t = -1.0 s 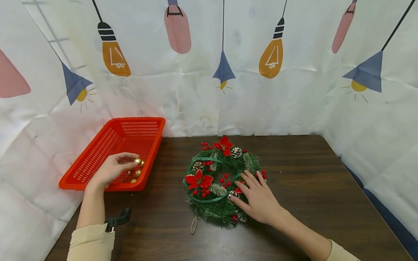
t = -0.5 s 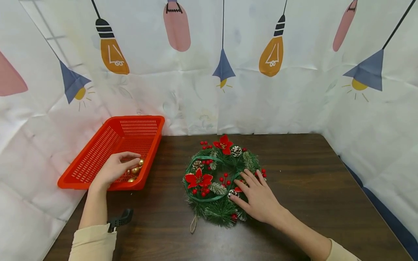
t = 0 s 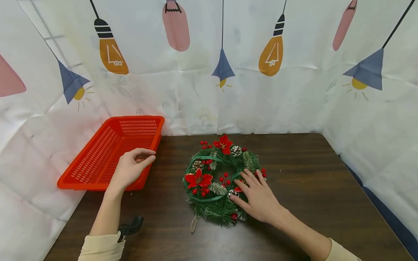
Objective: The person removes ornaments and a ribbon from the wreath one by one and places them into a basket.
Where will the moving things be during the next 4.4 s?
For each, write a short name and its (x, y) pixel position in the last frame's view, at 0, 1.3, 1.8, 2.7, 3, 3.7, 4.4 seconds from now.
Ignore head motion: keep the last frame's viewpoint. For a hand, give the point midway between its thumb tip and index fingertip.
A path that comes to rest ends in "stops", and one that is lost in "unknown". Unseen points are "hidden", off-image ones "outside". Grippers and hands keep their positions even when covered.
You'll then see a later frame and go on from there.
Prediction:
green satin ribbon: (187, 176) (187, 176) (186, 176) (177, 174) (171, 170) (136, 159) (109, 153)
left hand: (147, 156) (178, 172) (178, 172) (167, 163) (160, 158) (119, 148) (88, 141)

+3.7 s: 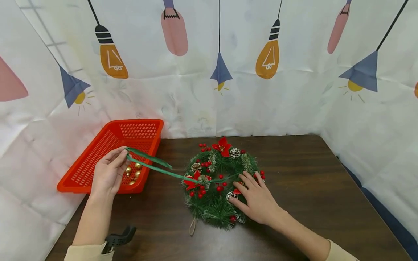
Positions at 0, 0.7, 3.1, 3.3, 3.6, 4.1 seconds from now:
green satin ribbon: (135, 161) (108, 155) hidden (72, 118) (88, 129) (105, 144)
left hand: (118, 150) (88, 143) unknown

